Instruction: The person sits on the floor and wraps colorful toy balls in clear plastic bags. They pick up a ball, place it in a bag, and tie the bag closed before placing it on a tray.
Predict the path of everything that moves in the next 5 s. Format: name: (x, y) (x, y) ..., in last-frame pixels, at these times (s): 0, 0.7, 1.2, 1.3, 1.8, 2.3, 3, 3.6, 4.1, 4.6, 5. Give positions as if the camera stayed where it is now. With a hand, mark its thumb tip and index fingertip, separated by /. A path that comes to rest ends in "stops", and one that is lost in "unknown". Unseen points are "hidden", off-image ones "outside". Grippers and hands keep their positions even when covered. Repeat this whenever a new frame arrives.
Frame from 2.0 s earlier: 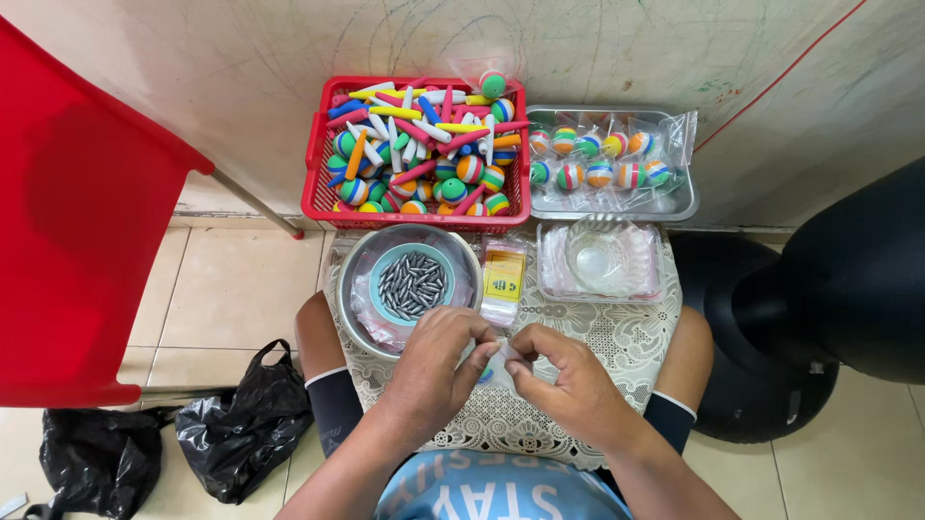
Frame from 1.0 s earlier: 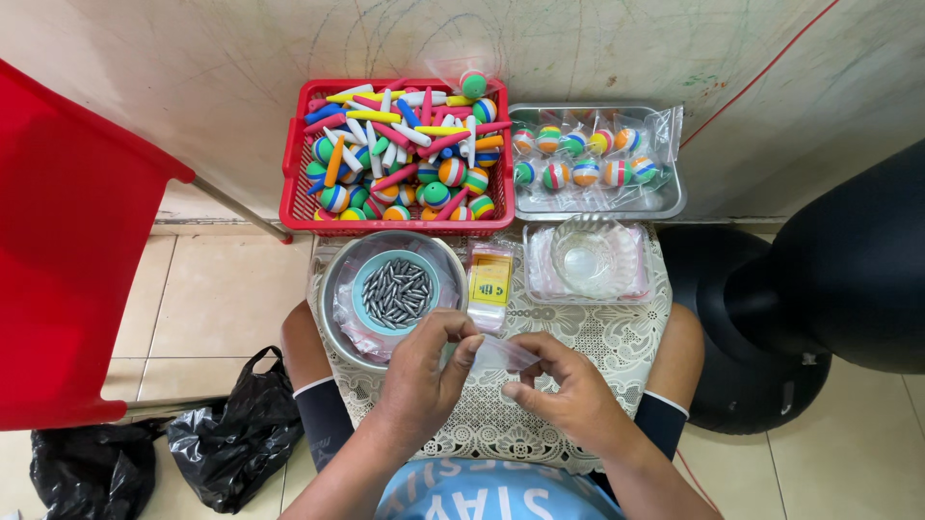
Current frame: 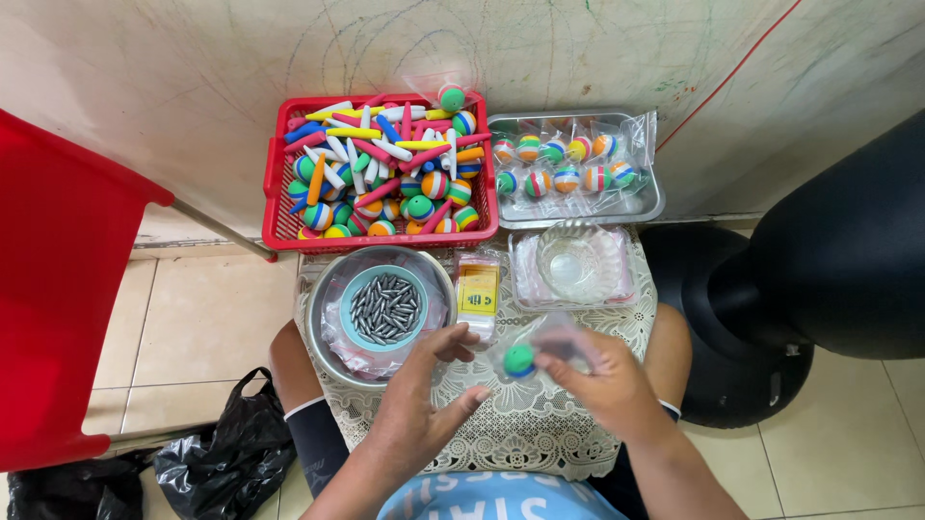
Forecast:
striped ball in clear plastic bag: (520, 360) (674, 222) (568, 174) (539, 189) (517, 203) stops
left hand: (489, 391)/(466, 324) (464, 389)/(460, 346) (459, 388)/(455, 346) (458, 389)/(455, 348) (446, 387)/(442, 344) (450, 390)/(445, 348) (451, 396)/(447, 351) (451, 397)/(450, 354) (441, 400)/(439, 358) (356, 357)/(354, 339) (349, 347)/(349, 344)
right hand: (539, 366)/(525, 349) (708, 215)/(704, 209) (584, 179)/(582, 163) (565, 182)/(565, 165) (545, 209)/(577, 196) (507, 214)/(524, 202) (528, 173)/(528, 178) (516, 199)/(511, 197) (536, 176)/(525, 175) (522, 237)/(517, 234) (498, 243)/(503, 239)

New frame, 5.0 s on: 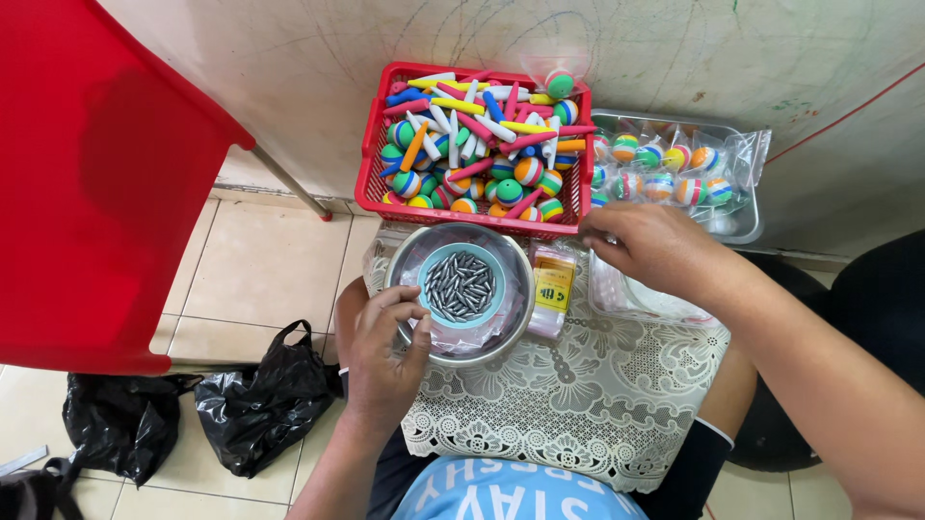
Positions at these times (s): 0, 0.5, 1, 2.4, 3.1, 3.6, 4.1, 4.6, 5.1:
orange and green striped ball: (509, 191) hidden hidden (478, 308) (476, 307) (476, 299) (466, 281) (463, 277) (459, 283)
left hand: (426, 318)/(426, 315) (423, 320)/(424, 312) (422, 306)/(419, 298) (470, 318)/(463, 301) (478, 321)/(476, 298) (492, 318)/(477, 284) (471, 294)/(463, 268) (466, 295)/(464, 264) (461, 301)/(458, 273)
right hand: (587, 241)/(592, 238) (518, 190)/(497, 181) (501, 191)/(488, 193) (580, 407)/(578, 395) (554, 392)/(554, 379) stops

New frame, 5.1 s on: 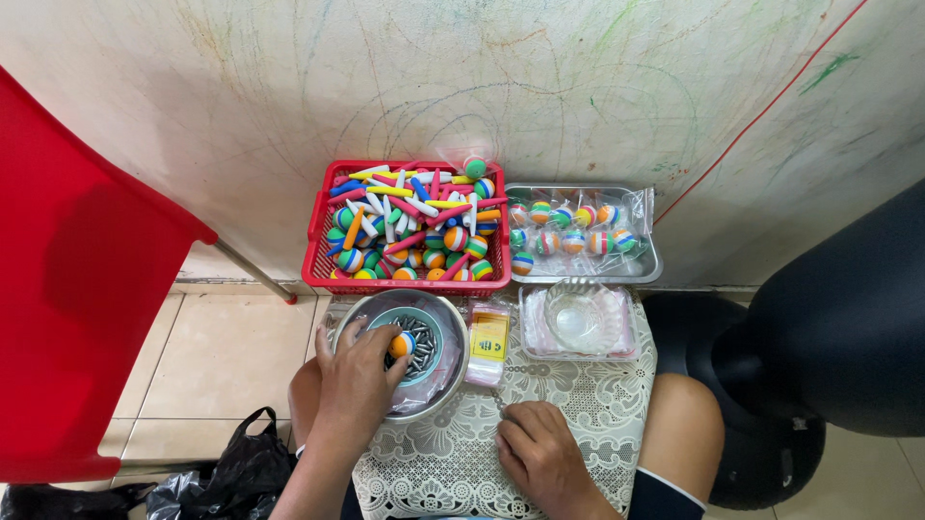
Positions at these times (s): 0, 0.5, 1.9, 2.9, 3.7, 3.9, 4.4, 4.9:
ribbed clear glass dish: (581, 315) (581, 315) (581, 315) (581, 315) (621, 299) (634, 301) (630, 298) (625, 302)
left hand: (407, 362)/(402, 336) (407, 359)/(389, 324) (497, 441)/(497, 433) (424, 362)/(409, 336) (463, 376)/(458, 352) (533, 401)/(527, 384) (574, 380)/(558, 340) (562, 404)/(528, 343)
right hand: (496, 436)/(499, 429) (495, 437)/(498, 430) (502, 443)/(503, 435) (634, 321)/(644, 308) (655, 299)/(652, 304) (670, 303)/(663, 307) (668, 306)/(660, 299) (662, 308)/(655, 303)

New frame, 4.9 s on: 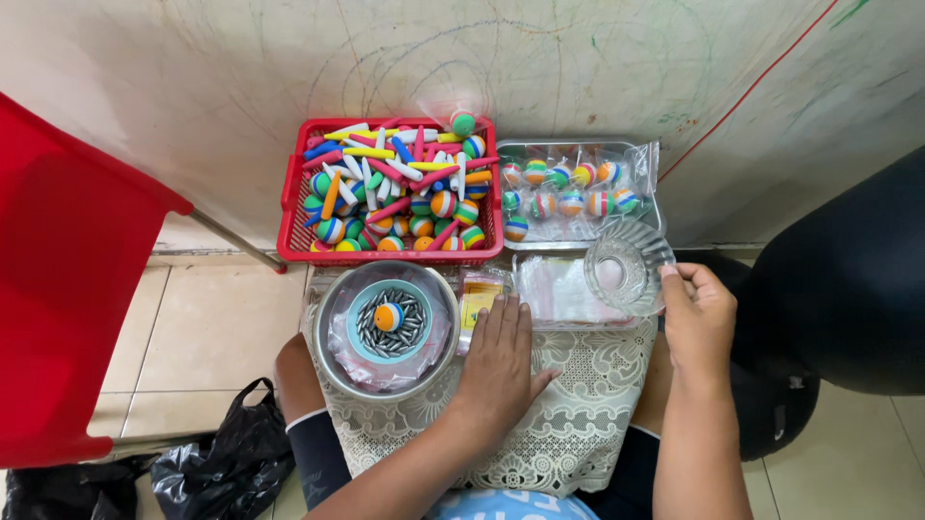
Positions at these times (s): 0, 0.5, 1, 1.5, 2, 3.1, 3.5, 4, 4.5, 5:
ribbed clear glass dish: (629, 266) (616, 277) (581, 281) stops
left hand: (561, 372)/(526, 311) (570, 357)/(530, 294) (569, 358)/(541, 300) (553, 410)/(560, 388) (463, 389)/(460, 378) (389, 330)/(378, 303) (388, 333)/(371, 299) (371, 323)/(352, 293) (364, 338)/(345, 312) (398, 335)/(386, 314)
right hand: (668, 271)/(660, 266) (653, 278)/(645, 276) (618, 278)/(615, 278) (644, 304)/(639, 300) (556, 356)/(552, 352) (491, 388)/(491, 385) (487, 389)/(487, 384) (489, 388)/(488, 384) (577, 343)/(574, 338) (615, 308)/(617, 300)

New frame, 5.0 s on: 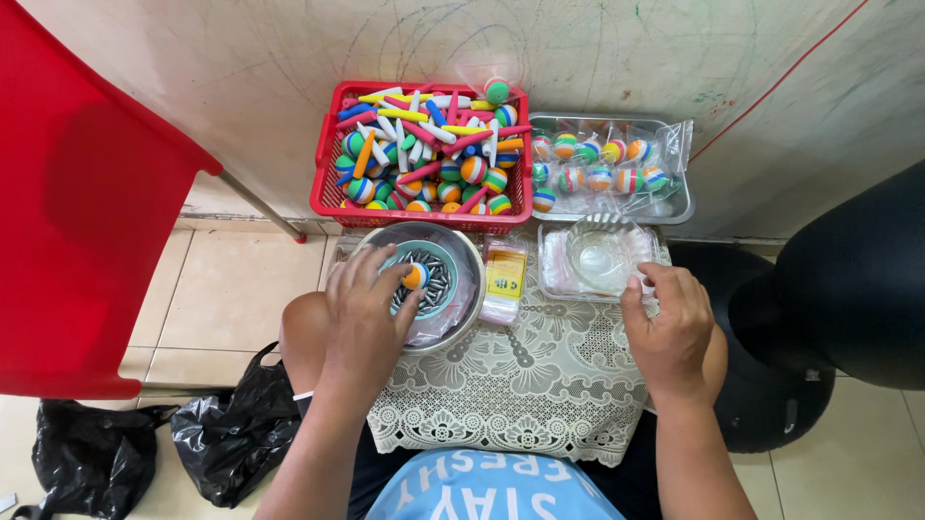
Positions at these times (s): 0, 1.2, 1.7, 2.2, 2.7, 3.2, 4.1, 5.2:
ribbed clear glass dish: (608, 253) (646, 233) (691, 241) (689, 242) (686, 241) (696, 240) (611, 250) (609, 247)
empty clear plastic zip bag: hidden hidden hidden hidden (611, 240) (624, 235) (522, 239) (533, 347)
left hand: (421, 293)/(410, 271) (586, 294)/(581, 285) (644, 305)/(608, 268) (630, 286)/(610, 281) (635, 257)/(620, 272) (623, 261)/(613, 260) (504, 246)/(508, 237) (519, 343)/(508, 338)
right hand: (637, 277)/(639, 270) (687, 229)/(679, 228) (732, 244)/(725, 243) (732, 244)/(724, 244) (730, 245)/(722, 246) (737, 245)/(730, 244) (654, 236)/(666, 235) (551, 355)/(541, 345)

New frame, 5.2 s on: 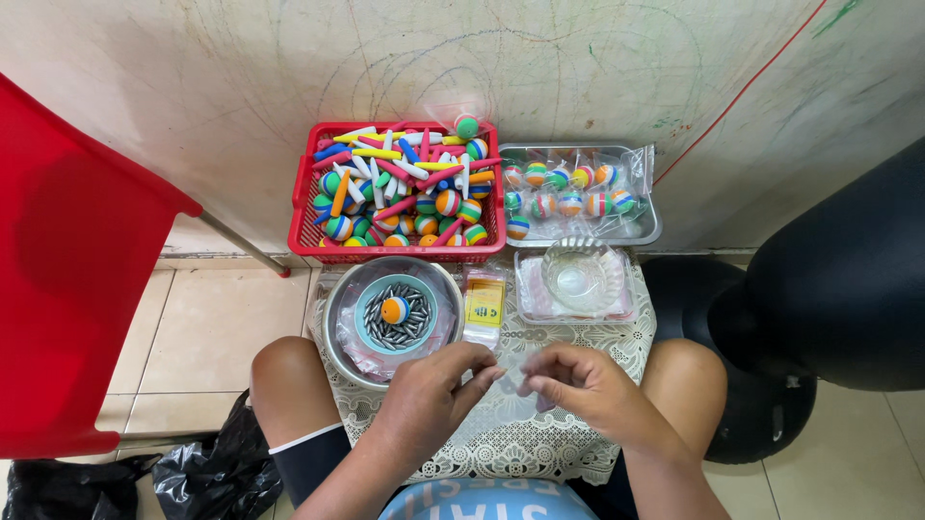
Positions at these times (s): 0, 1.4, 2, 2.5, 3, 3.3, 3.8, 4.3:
empty clear plastic zip bag: (513, 376) (515, 337) (499, 320) (498, 347) (511, 346) (505, 324) (517, 319) (486, 355)
left hand: (498, 373)/(488, 369) (548, 381)/(521, 298) (498, 358)/(452, 277) (494, 350)/(506, 320) (512, 374)/(508, 320) (481, 359)/(458, 296) (440, 314)/(439, 308) (485, 356)/(484, 329)
right hand: (532, 383)/(523, 373) (532, 355)/(521, 344) (535, 354)/(517, 333) (490, 383)/(470, 358) (493, 372)/(483, 357) (537, 355)/(518, 342) (553, 342)/(533, 323) (476, 397)/(463, 359)

